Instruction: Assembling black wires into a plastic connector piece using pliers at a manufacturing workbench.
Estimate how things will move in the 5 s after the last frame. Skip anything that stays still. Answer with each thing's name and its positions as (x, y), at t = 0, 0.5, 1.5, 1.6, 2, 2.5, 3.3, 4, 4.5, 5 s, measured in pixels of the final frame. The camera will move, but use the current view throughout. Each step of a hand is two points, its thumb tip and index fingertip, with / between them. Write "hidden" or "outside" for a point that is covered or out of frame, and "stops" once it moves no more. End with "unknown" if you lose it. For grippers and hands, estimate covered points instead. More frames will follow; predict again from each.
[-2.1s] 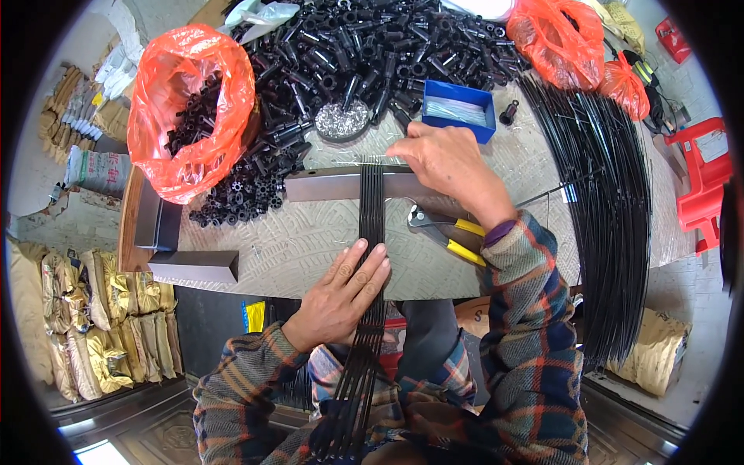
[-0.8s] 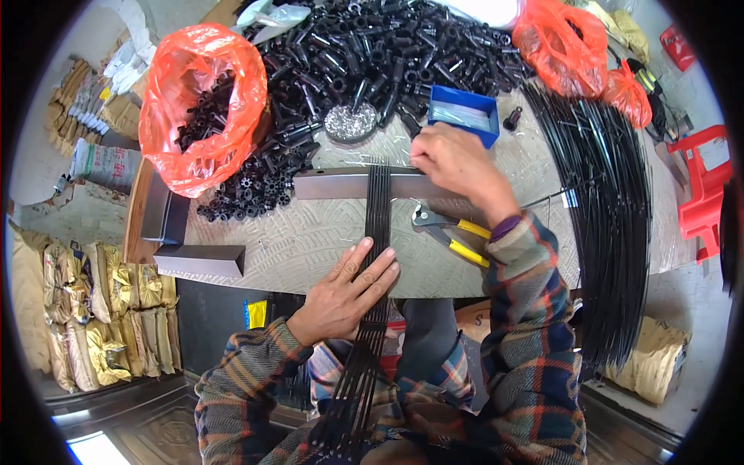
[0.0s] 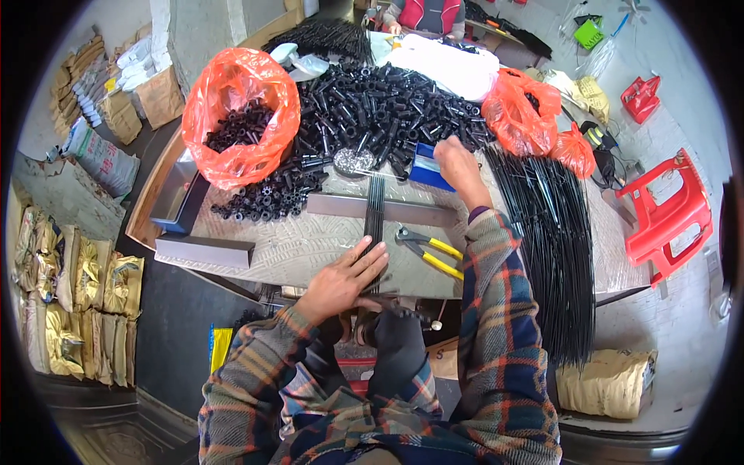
bundle of thin black rods: (373, 246) (375, 288) (372, 275) (371, 275) (375, 279) (375, 288) (383, 292) (458, 410) (347, 289) (357, 362)
left hand: (378, 297)/(390, 256) (399, 299)/(413, 243) (395, 271)/(413, 245) (395, 270)/(413, 243) (403, 278)/(419, 249) (403, 305)/(412, 263) (397, 316)/(394, 266) (406, 374)/(396, 363) (343, 340)/(350, 324) (376, 401)/(381, 395)
right hand: (447, 155)/(447, 157) (461, 303)/(456, 297) (429, 272)/(415, 260) (428, 272)/(416, 258) (438, 271)/(421, 262) (433, 279)/(424, 272) (409, 299)/(398, 277) outside (363, 385)/(355, 380) (357, 383)/(356, 376)

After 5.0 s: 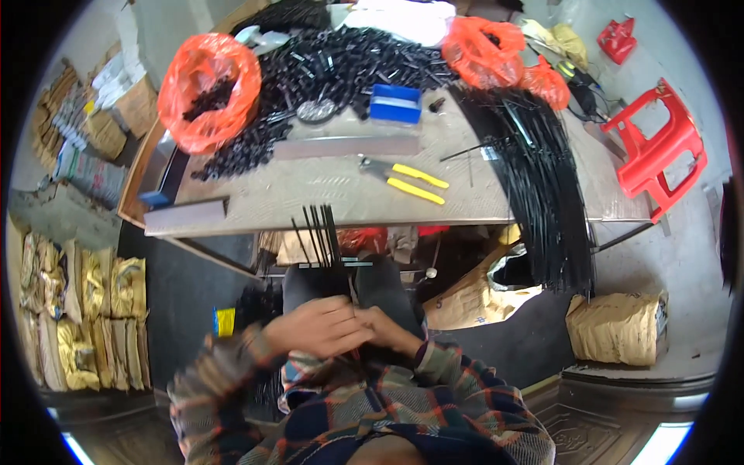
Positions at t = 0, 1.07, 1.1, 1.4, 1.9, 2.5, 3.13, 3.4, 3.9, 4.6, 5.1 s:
bundle of thin black rods: (341, 302) (337, 314) (339, 315) (338, 329) (337, 336) (340, 333) (347, 341) (343, 344) (342, 349) stops
black plastic stepped connector: (437, 105) (435, 109) (439, 109) (430, 119) (409, 142) (367, 191) (397, 240) (399, 243) (368, 225) stops
black plastic sleeve connector: hidden hidden hidden hidden (291, 131) (346, 195) (378, 241) (383, 245) (339, 247) (333, 247) (333, 246)
thin silver wire: (337, 265) (324, 261) (326, 260) (337, 252) (335, 259) (343, 250) (350, 262) (350, 264) (356, 281) stops
thin silver wire: hidden (322, 254) (324, 254) (337, 246) (335, 252) (338, 243) (341, 253) (345, 256) (355, 275) stops
left hand: (359, 338)/(362, 330) (336, 266)/(350, 266) (337, 266)/(352, 265) (342, 262)/(357, 262) (345, 268)/(357, 270) (324, 255)/(340, 260) (340, 272)/(343, 276) (340, 274)/(341, 277) (345, 292)/(336, 268) stops
right hand: (347, 330)/(346, 323) (431, 98)/(451, 99) (430, 99)/(451, 100) (373, 78)/(375, 83) (295, 130)/(286, 125) (343, 205)/(354, 194) (377, 247)/(374, 238) (384, 252)/(377, 243) (336, 241)/(331, 233) (335, 237)/(326, 233) (336, 239)/(325, 230)

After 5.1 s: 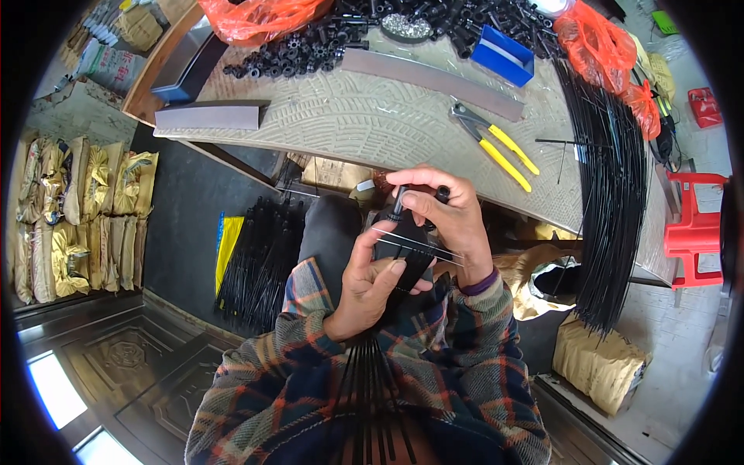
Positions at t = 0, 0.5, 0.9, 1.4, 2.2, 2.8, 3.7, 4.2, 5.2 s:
black plastic stepped connector: (442, 194) (436, 208) (439, 210) (457, 251) (423, 266) (403, 273) (406, 264) (502, 227) (400, 187)
black plastic sleeve connector: (399, 205) (391, 223) (395, 225) (384, 222) (374, 226) (363, 233) (359, 228) (397, 226) hidden
thin silver wire: (416, 249) (410, 248) (409, 246) (393, 236) (394, 248) (381, 252) (379, 242) (406, 238) (405, 238)
thin silver wire: (416, 242) (405, 238) (403, 239) (397, 231) (395, 242) (382, 248) (378, 238) (402, 234) (396, 233)
left hand: (398, 262)/(389, 224) (392, 260)/(386, 239) (392, 259)/(386, 235) (384, 252)/(377, 223) (373, 256)/(366, 236) (358, 254)/(360, 238) (350, 248)/(357, 230) (384, 240)/(398, 219) (377, 241)/(384, 219)
right hand: (405, 198)/(393, 180) (396, 221)/(385, 201) (399, 223)/(387, 206) (428, 235)/(423, 222) (380, 266)/(382, 258) (365, 271)/(374, 250) (366, 259)/(368, 252) (561, 215)/(511, 202) (395, 201)/(384, 150)

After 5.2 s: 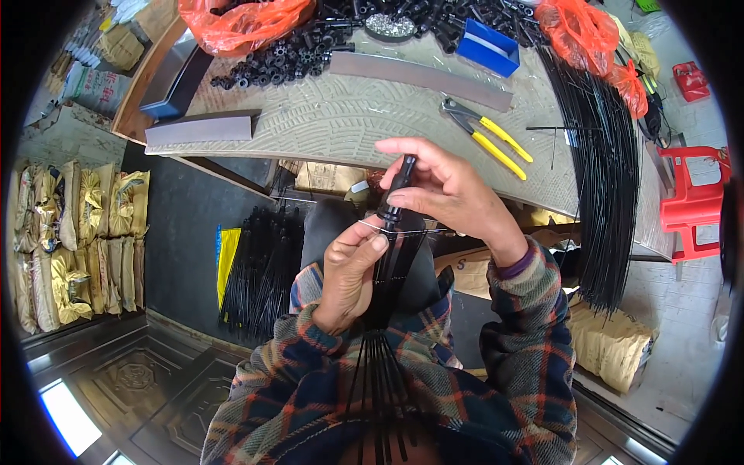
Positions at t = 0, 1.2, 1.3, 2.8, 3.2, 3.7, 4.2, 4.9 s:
bundle of thin black rods: (375, 328) (368, 327) (368, 327) (384, 326) (389, 323) (393, 321) (361, 265) (304, 268)
black plastic stepped connector: (399, 186) (395, 195) (393, 195) (324, 201) (316, 205) (315, 216) (374, 211) (279, 212)
thin silver wire: (407, 236) hidden hidden (367, 233) (361, 233) (360, 234) hidden hidden
thin silver wire: (398, 231) (399, 230) (399, 230) (363, 229) (357, 229) (355, 231) (338, 236) (316, 242)
left hand: (381, 241)/(385, 219) (389, 237)/(390, 210) (389, 237)/(389, 210) (324, 246)/(337, 219) (320, 249)/(337, 217) (320, 257)/(342, 225) (371, 266)/(350, 216) (292, 246)/(285, 227)
right hand: (395, 200)/(380, 151) (401, 211)/(381, 162) (399, 212)/(379, 163) (348, 250)/(357, 234) (349, 254)/(346, 252) (350, 255)/(339, 252) (367, 256)/(370, 247) (318, 249)/(323, 240)

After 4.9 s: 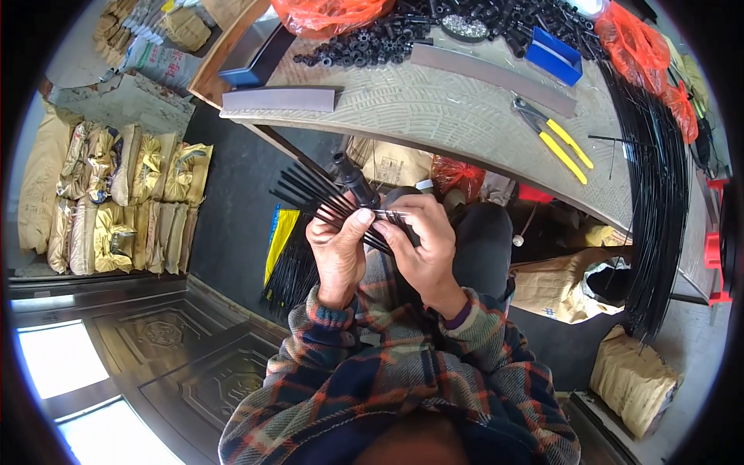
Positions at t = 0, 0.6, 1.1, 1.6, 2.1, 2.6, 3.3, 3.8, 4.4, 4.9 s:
bundle of thin black rods: (370, 236) (389, 255) (384, 248) (386, 241) (385, 245) (389, 261) (367, 263) (390, 249) (420, 247) (409, 289)
yellow-handled pliers: (551, 134) (551, 134) (551, 134) (551, 134) (551, 134) (551, 134) (551, 134) (551, 134) (549, 134) (532, 214)
black plastic stepped connector: (353, 179) (346, 184) (338, 190) (343, 194) (335, 204) (333, 220) (344, 240) (399, 235) (434, 236) (424, 280)
thin silver wire: (386, 213) (385, 211) (377, 213) (383, 223) (375, 226) (376, 245) (385, 246) (423, 239) (448, 253) (441, 292)
left hand: (362, 213)/(357, 195) (361, 212)/(356, 191) (354, 226)/(356, 202) (350, 220)/(367, 207) (347, 234)/(364, 213) (357, 252)/(371, 224) (367, 268)/(379, 239) (430, 249)/(419, 228) (443, 251)/(437, 236) (441, 282)/(433, 270)
right hand: (387, 220)/(393, 211) (373, 222)/(384, 212) (372, 229)/(382, 227) (378, 236)/(387, 227) (375, 239)/(380, 228) (369, 255)/(387, 244) (377, 263)/(390, 231) (424, 244)/(419, 221) (554, 152)/(569, 143) (516, 243)/(515, 232)

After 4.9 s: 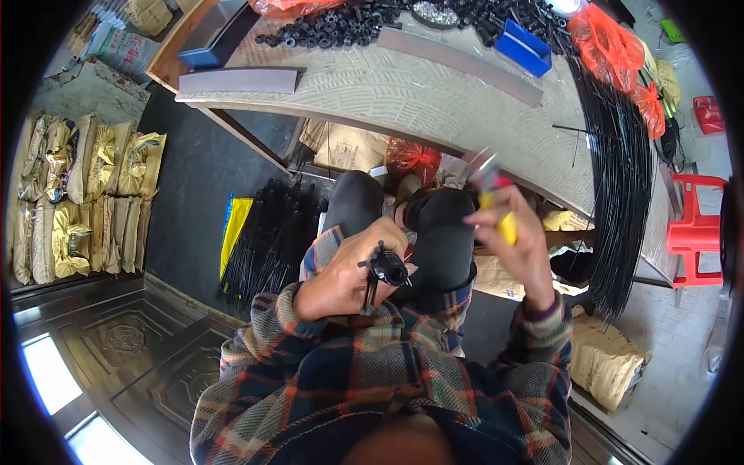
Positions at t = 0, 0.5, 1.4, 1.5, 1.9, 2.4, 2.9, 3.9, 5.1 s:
bundle of thin black rods: (374, 277) (374, 293) (384, 245) (385, 245) (388, 284) (343, 298) (364, 303) (349, 261) (308, 244)
yellow-handled pliers: (496, 200) (469, 262) (465, 251) (464, 251) (464, 281) (454, 294) (457, 306) (443, 231) (439, 229)
black plastic stepped connector: (389, 267) (395, 287) (397, 242) (398, 241) (408, 270) (365, 286) (394, 296) (366, 248) (321, 232)
thin silver wire: (408, 279) hidden hidden hidden hidden hidden hidden (390, 255) (357, 235)
left hand: (407, 269)/(399, 256) (395, 302)/(405, 266) (403, 252)/(398, 231) (402, 252)/(399, 231) (406, 276)/(418, 235) (392, 330)/(417, 271) (406, 326)/(437, 276) (404, 276)/(385, 189) (359, 247)/(350, 169)
right hand: (480, 228)/(479, 217) (492, 258)/(483, 251) (474, 230)/(474, 231) (469, 230)/(472, 232) (494, 307)/(478, 283) (465, 321)/(455, 283) (473, 331)/(454, 304) (419, 264)/(427, 255) (431, 236)/(428, 219)

